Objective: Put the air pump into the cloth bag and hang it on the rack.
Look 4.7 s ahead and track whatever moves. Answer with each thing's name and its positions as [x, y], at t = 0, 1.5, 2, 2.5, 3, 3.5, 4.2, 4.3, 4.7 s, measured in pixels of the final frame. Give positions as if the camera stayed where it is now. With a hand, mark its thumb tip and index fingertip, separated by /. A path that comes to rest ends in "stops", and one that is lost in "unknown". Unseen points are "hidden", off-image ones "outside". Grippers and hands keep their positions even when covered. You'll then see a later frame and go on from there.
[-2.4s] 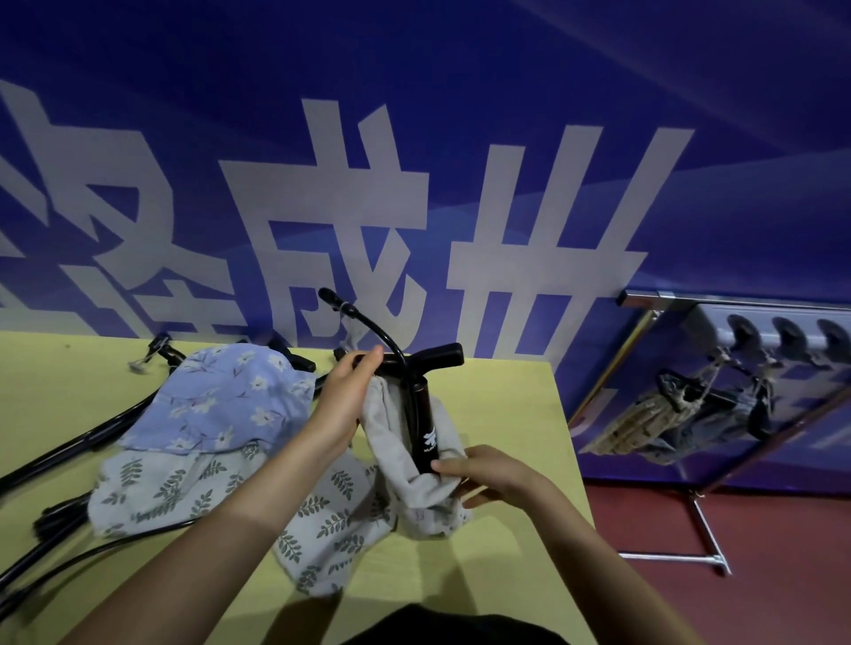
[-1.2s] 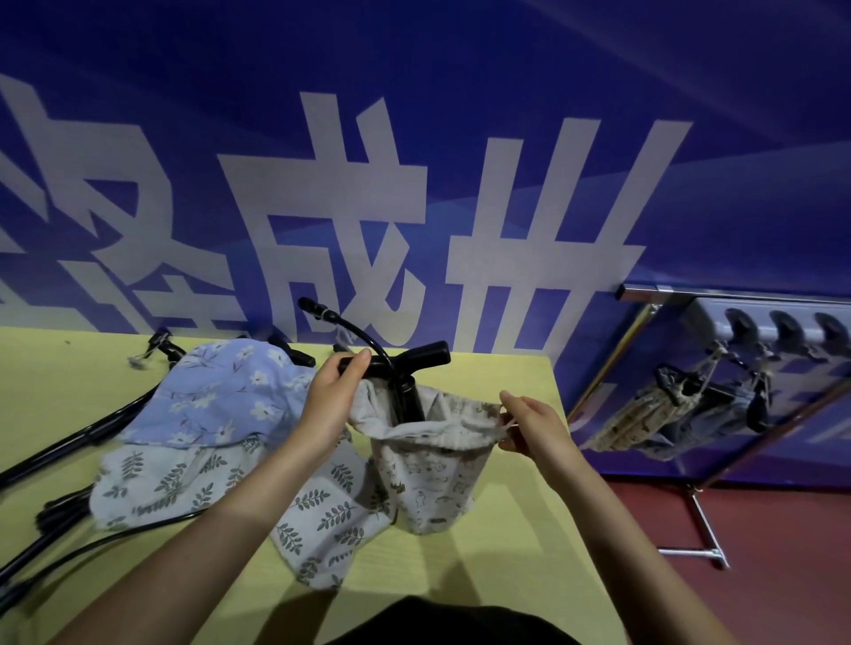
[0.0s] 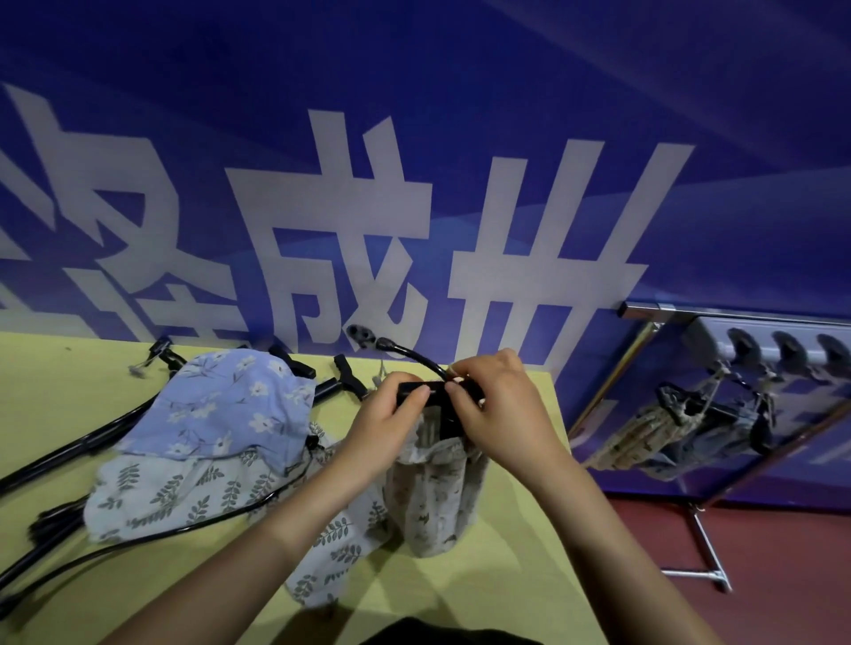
black air pump: [441, 415] [460, 429] [459, 435] [459, 463] [430, 474] [361, 470] [385, 453] [413, 464] [598, 481]
cream patterned cloth bag: [433, 489] [442, 515] [442, 531] [450, 566] [422, 567] [281, 565] [297, 554] [337, 554] [638, 562]
left hand: [425, 385]/[432, 384] [388, 424]/[404, 434] [378, 405]/[392, 402] [426, 462]/[442, 436] [394, 448]/[409, 434] [328, 412]/[349, 386] [366, 432]/[397, 407] [390, 441]/[422, 414] [597, 425]/[607, 421]
right hand: [445, 379]/[445, 366] [457, 398]/[464, 384] [457, 414]/[464, 398] [455, 426]/[464, 410] [428, 442]/[409, 421] [356, 417]/[346, 419] [396, 429]/[397, 444] [424, 433]/[429, 449] [648, 438]/[646, 453]

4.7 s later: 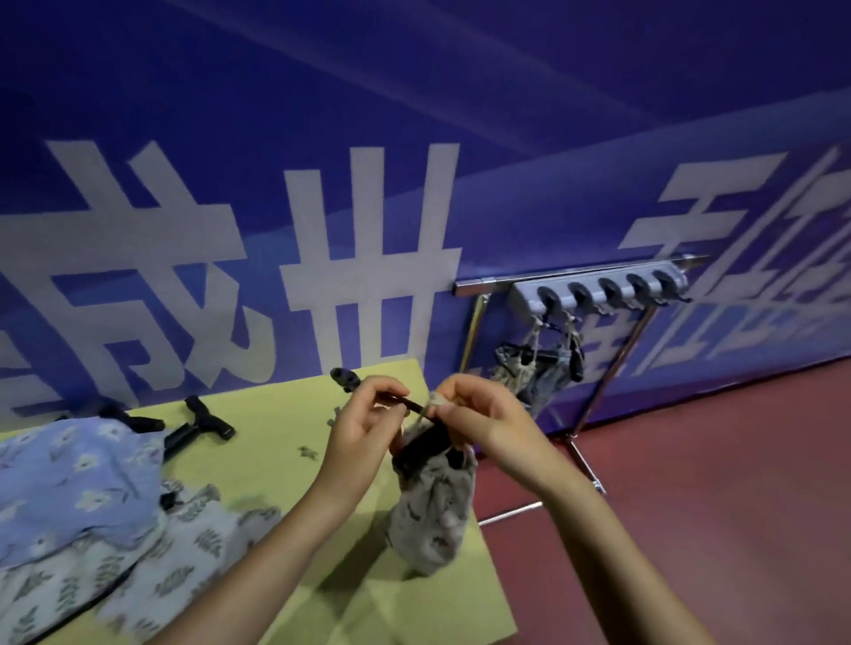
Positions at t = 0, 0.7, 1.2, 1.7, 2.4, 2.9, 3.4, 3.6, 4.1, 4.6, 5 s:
black air pump: [424, 450] [581, 382] [580, 383] [615, 354] [579, 352] [577, 349] [580, 350] [580, 350] [580, 350] hidden hidden
cream patterned cloth bag: [435, 509] [528, 452] [541, 461] [593, 406] [554, 409] [551, 405] [558, 412] [571, 409] stops
left hand: [409, 402]/[414, 397] [590, 352]/[603, 335] [595, 338]/[586, 351] [628, 319]/[625, 328] [601, 312]/[592, 322] [599, 319]/[589, 316] [581, 359]/[593, 354] [546, 382]/[563, 378] [332, 478]/[357, 482] [196, 558]/[211, 557] [134, 484]/[140, 488]
right hand: [434, 404]/[438, 416] [615, 337]/[609, 342] [611, 349]/[611, 354] [641, 317]/[649, 320] [603, 314]/[602, 318] [601, 321]/[608, 327] [608, 343]/[605, 342] [569, 366]/[568, 364] [406, 456]/[404, 467] [335, 477]/[331, 489] [237, 513]/[232, 527]

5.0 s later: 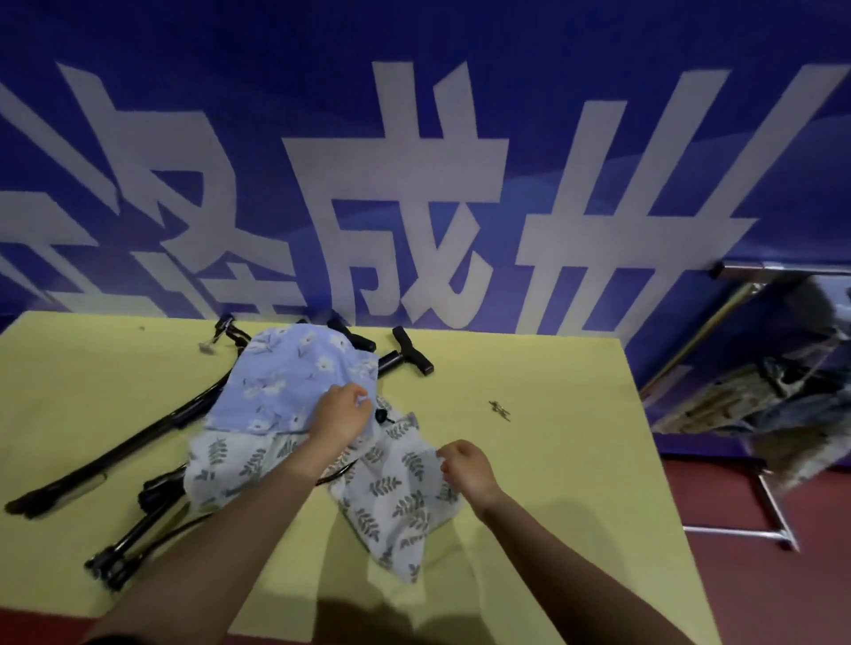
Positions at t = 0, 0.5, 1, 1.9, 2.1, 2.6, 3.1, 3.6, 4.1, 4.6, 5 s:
blue floral cloth bag: [293, 376] [302, 391] [297, 391] [333, 384] [336, 377] [363, 370] [390, 409] [385, 429] [430, 448] stops
left hand: [361, 397]/[362, 401] [384, 411]/[359, 408] [325, 387]/[329, 397] [236, 349]/[276, 352] [233, 329]/[273, 332] [270, 315]/[304, 312] [323, 372]/[335, 399] [331, 372]/[371, 385] [411, 381]/[418, 396] [427, 379]/[440, 396] [426, 387]/[439, 402]
right hand: [444, 452]/[442, 464] [403, 424]/[398, 432] [371, 401]/[370, 421] [370, 371]/[353, 371] [392, 361]/[365, 360] [388, 345]/[374, 350] [427, 360]/[400, 363] [432, 410]/[410, 415] [501, 440]/[501, 444] [509, 424]/[511, 427] [508, 435]/[509, 439]

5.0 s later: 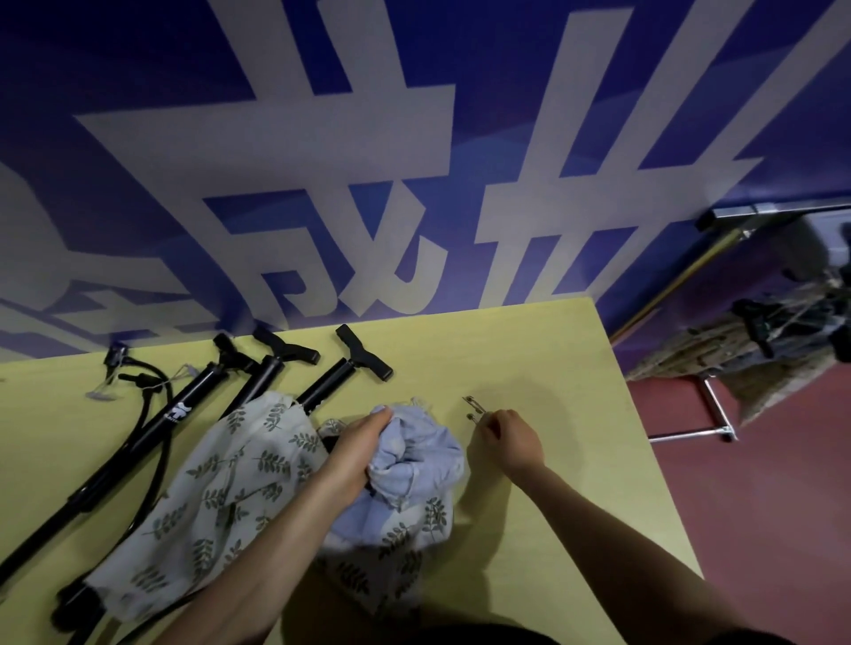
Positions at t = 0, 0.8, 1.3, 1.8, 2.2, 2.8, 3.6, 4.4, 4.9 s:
blue floral cloth bag: [410, 463] [374, 504] [297, 554] [286, 565] [361, 554] [382, 543] stops
black air pump: [104, 480] [104, 480] [104, 480] [104, 480] [104, 480] [103, 481] [125, 455] [285, 445] [297, 429]
left hand: [390, 411]/[407, 423] [335, 465]/[368, 472] [244, 526]/[280, 514] [216, 527]/[270, 514] [241, 473]/[267, 465] [108, 462]/[95, 465] [122, 449]/[131, 457] [167, 487]/[177, 459] outside
right hand: [488, 431]/[490, 434] [381, 491]/[372, 511] [324, 576]/[338, 587] [300, 561]/[342, 599] [374, 462]/[408, 491] [288, 439]/[279, 432] [221, 394]/[228, 395] [367, 433]/[356, 432] [385, 416]/[383, 411]

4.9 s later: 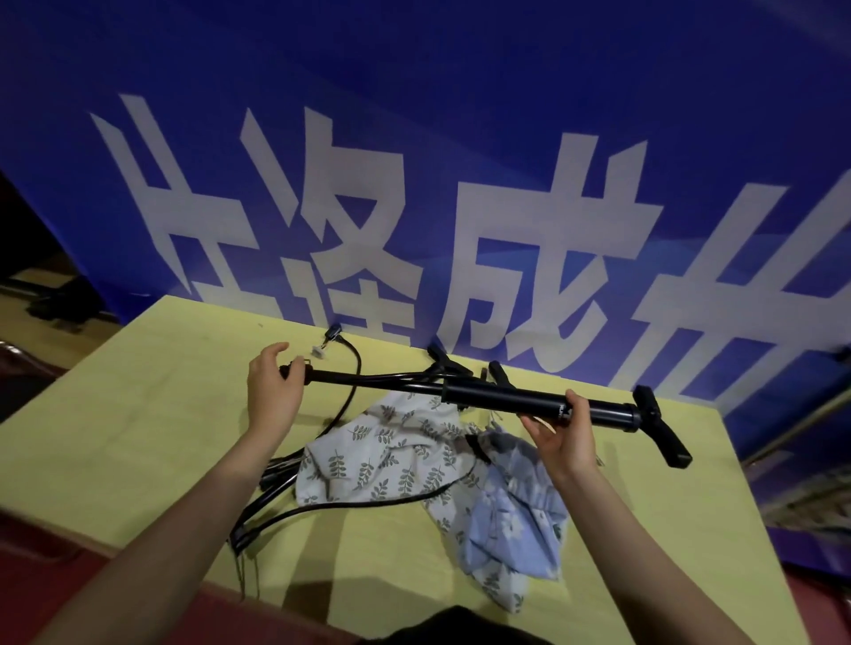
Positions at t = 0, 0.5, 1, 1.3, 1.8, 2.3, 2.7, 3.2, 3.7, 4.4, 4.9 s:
black air pump: [479, 395] [496, 414] [489, 408] [491, 396] [500, 398] [508, 391] [475, 418] [445, 421] [436, 436] [442, 430] [433, 455]
left hand: [301, 357]/[291, 346] [318, 382]/[328, 377] [359, 392]/[362, 393] [368, 369]/[370, 377] [374, 368]/[393, 391] [399, 372]/[417, 387] [428, 402]/[424, 440] [439, 418]/[445, 450] [428, 433]/[440, 435] [418, 381]/[436, 398] [454, 416]/[452, 437]
right hand: [560, 392]/[552, 396] [578, 410]/[569, 418] [558, 396]/[552, 406] [555, 389]/[546, 398] [546, 386]/[531, 394] [532, 384]/[519, 391] [500, 399]/[490, 406] [575, 354]/[555, 358] [525, 381]/[523, 369] [502, 397]/[503, 389] [491, 408]/[486, 406]

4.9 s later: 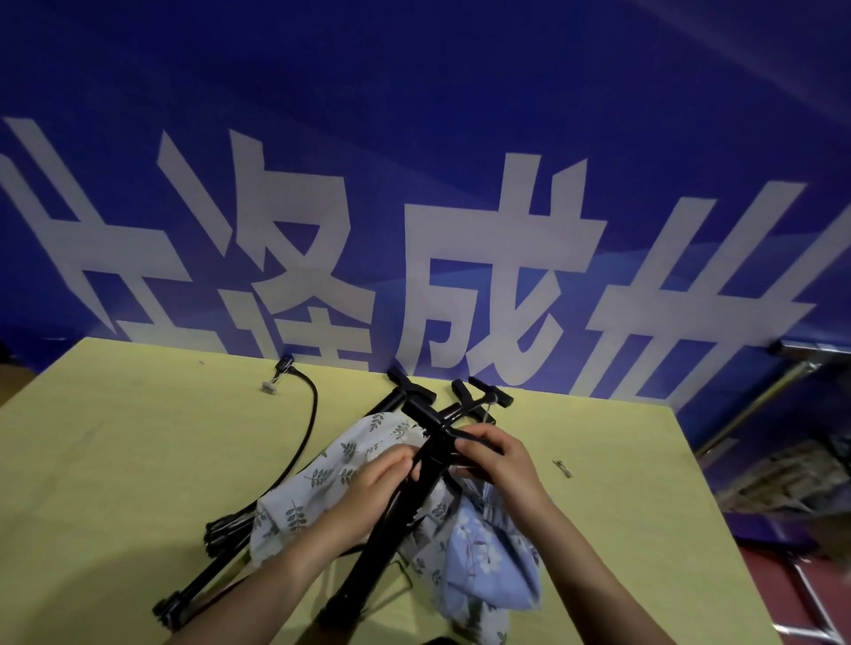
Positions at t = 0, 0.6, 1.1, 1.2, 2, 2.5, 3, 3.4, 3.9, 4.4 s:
black air pump: [399, 512] [405, 531] [415, 523] [418, 520] [414, 523] [421, 525] [393, 488] [386, 438] [365, 450] [362, 531]
left hand: [419, 456]/[419, 479] [422, 462]/[429, 481] [428, 442]/[459, 482] [433, 446]/[463, 476] [443, 431]/[447, 437] [456, 446]/[465, 453] [372, 378]/[404, 396] [341, 339]/[381, 350] [304, 355]/[351, 351] [329, 420]/[359, 425]
right hand: [457, 442]/[452, 440] [447, 407]/[443, 422] [442, 420]/[449, 431] [446, 415]/[453, 428] [455, 411]/[461, 430] [465, 416]/[470, 436] [472, 452]/[459, 462] [469, 501]/[459, 559] [460, 533]/[448, 543] [385, 533]/[359, 553]

